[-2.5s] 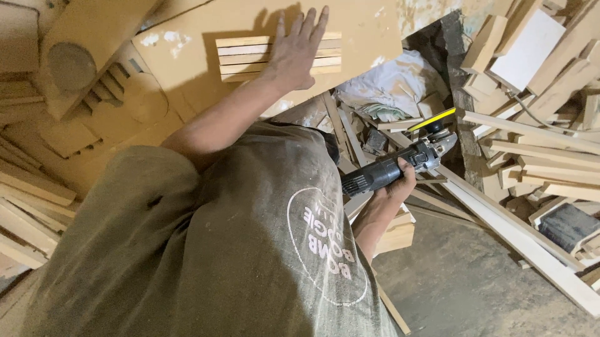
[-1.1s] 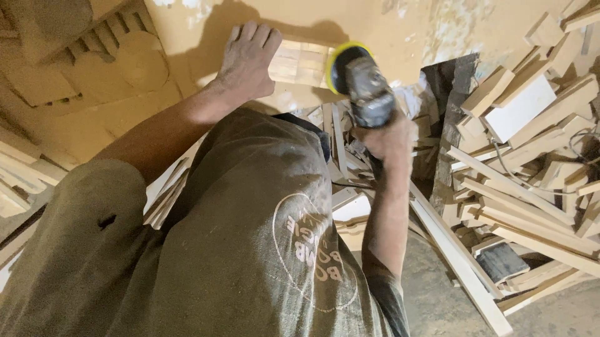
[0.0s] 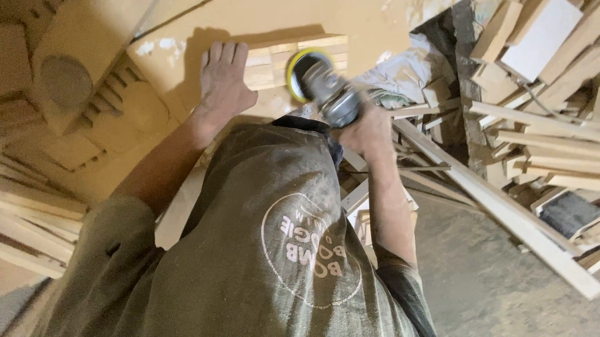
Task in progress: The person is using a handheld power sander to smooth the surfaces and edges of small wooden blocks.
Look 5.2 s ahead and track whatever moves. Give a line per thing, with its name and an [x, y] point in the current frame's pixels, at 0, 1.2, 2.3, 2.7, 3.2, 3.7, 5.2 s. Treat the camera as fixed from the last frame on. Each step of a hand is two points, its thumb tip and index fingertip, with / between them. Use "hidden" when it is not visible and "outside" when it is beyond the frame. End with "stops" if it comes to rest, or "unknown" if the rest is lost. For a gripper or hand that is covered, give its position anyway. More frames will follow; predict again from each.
power sander with yellow disc: [333, 98] [342, 100] [342, 92] [342, 87] [368, 83] [408, 162] [432, 162]
stack of wooden boards: [286, 62] [318, 55] [321, 55] [319, 54] [314, 56] [316, 49] [357, 49]
left hand: [242, 90]/[242, 55] [279, 89]/[263, 43] [279, 89]/[265, 46] [278, 89]/[264, 46] [277, 89]/[262, 44] [341, 76]/[352, 8] [343, 83]/[320, 17]
right hand: [340, 129]/[353, 95] [340, 134]/[356, 109] [355, 127]/[356, 93] [339, 125]/[352, 87] [350, 116]/[378, 77] [399, 165]/[403, 153] [406, 170]/[417, 164]

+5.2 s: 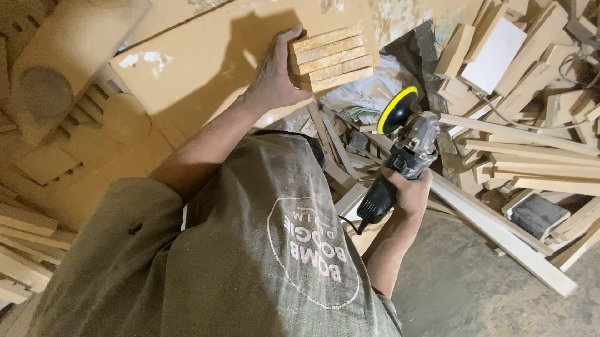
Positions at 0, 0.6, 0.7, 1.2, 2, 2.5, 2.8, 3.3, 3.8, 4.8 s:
power sander with yellow disc: [406, 159] [406, 157] [404, 160] [392, 163] [333, 103] [295, 88] [274, 92] [315, 67] [386, 66] [389, 82]
stack of wooden boards: [331, 59] [333, 55] [336, 55] [320, 37] [290, 50] [292, 49] [292, 49] [291, 49] [290, 51] [286, 48]
left hand: [320, 91]/[297, 29] [331, 90]/[304, 24] [335, 91]/[317, 16] [305, 72]/[287, 13] [257, 88]/[234, 49] [254, 83]/[234, 50] [257, 84]/[236, 49] [259, 88]/[233, 47] [255, 89]/[231, 47] [254, 87]/[229, 48]
right hand: [383, 169]/[392, 163] [381, 168]/[392, 160] [379, 169]/[389, 161] [372, 175]/[380, 170] [326, 133]/[339, 119] [307, 119]/[311, 87] [291, 117]/[295, 88] [319, 100]/[331, 80] [372, 92]/[394, 70] [372, 107]/[382, 95]

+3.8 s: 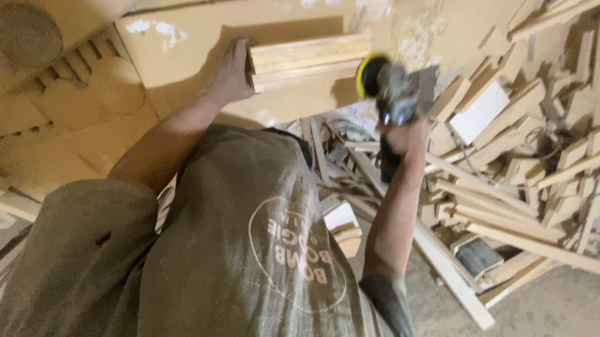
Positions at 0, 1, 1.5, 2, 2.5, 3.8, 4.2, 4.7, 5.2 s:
power sander with yellow disc: [397, 103] [397, 120] [363, 178] [362, 184] [376, 185] [375, 133] [395, 119] [399, 122] [399, 137]
stack of wooden boards: [310, 62] [307, 58] [313, 51] [337, 72] [339, 78] [339, 77] [330, 88] [335, 85] [340, 87]
left hand: [265, 89]/[252, 40] [265, 87]/[251, 42] [337, 81]/[351, 23] [321, 106]/[312, 51] [322, 111]/[312, 51] [321, 114]/[315, 59] [326, 120]/[315, 64] [323, 121]/[315, 63] [322, 116]/[313, 62]
right hand: [378, 124]/[402, 108] [376, 138]/[386, 129] [351, 181]/[353, 177] [348, 190]/[351, 187] [359, 193]/[366, 185] [377, 169]/[392, 134] [382, 155]/[403, 122] [384, 161]/[404, 128] [387, 172]/[407, 138]

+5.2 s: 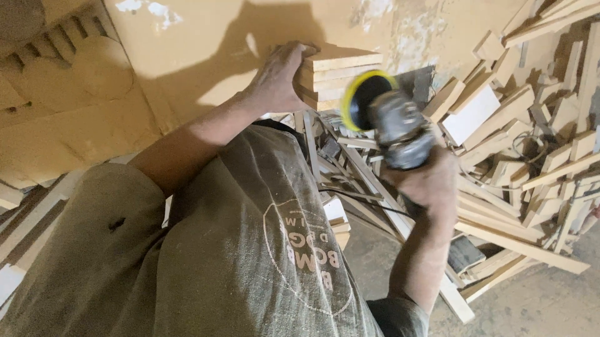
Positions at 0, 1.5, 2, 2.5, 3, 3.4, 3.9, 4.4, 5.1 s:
power sander with yellow disc: [399, 134] [426, 121] [426, 147] [388, 183] [368, 187] [369, 183] [361, 194] [369, 185] [395, 159]
stack of wooden boards: [341, 80] [343, 79] [342, 79] [365, 77] [359, 72] [318, 64] [308, 52] [339, 68] [339, 77]
left hand: [322, 109]/[315, 52] [322, 109]/[316, 52] [321, 106]/[314, 51] [355, 122]/[381, 35] [325, 93]/[339, 34] [277, 85]/[294, 25] [342, 79]/[360, 37] [317, 103]/[314, 42] [318, 107]/[312, 48]
right hand: [386, 168]/[407, 135] [402, 153]/[426, 134] [404, 173]/[424, 165] [367, 189]/[374, 183] [352, 195]/[359, 189] [351, 190]/[356, 185] [343, 201]/[348, 196] [351, 196]/[354, 188] [374, 186]/[401, 175]

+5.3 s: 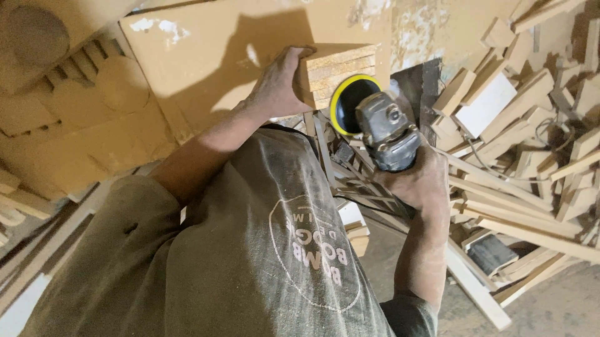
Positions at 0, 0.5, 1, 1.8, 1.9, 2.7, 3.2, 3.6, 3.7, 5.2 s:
power sander with yellow disc: [388, 139] [392, 114] [391, 103] [398, 143] [412, 136] [385, 119] [382, 108] [434, 140] [428, 152] [355, 229]
stack of wooden boards: [337, 73] [333, 78] [331, 79] [341, 79] [341, 76] [336, 73] [329, 83] [337, 78] [333, 74] hidden
left hand: [323, 111]/[310, 51] [323, 111]/[311, 55] [323, 112]/[311, 55] [321, 108]/[310, 55] [321, 112]/[310, 54] [320, 108]/[309, 55] [318, 109]/[310, 57] [316, 107]/[301, 47] [313, 103]/[300, 48] unknown
right hand: [378, 171]/[398, 153] [382, 151]/[400, 113] [374, 135]/[392, 110] [384, 176]/[402, 149] [392, 163]/[412, 147] [375, 153]/[391, 126] [378, 142]/[395, 105] [406, 157]/[418, 142] [403, 164]/[412, 152] [352, 231]/[348, 226]

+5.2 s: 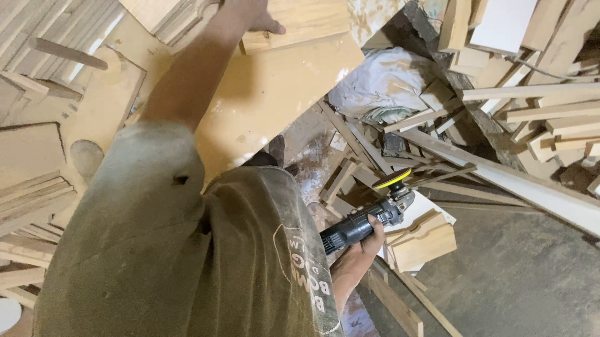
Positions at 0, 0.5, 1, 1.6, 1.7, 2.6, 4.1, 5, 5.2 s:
power sander with yellow disc: [375, 215] [363, 237] [357, 261] [348, 235] [347, 229] [359, 234] [357, 213] [355, 209] [356, 208]
single shaped wooden board: hidden hidden hidden [292, 95] [290, 86] [281, 115] [295, 103] [285, 93] [287, 108]
right hand: [369, 218]/[369, 215] [354, 240]/[360, 231] [354, 264]/[360, 252] [343, 236]/[350, 228] [345, 230]/[349, 224] [355, 233]/[361, 224] [352, 213]/[359, 208] [351, 210]/[355, 207] [351, 210]/[352, 205]

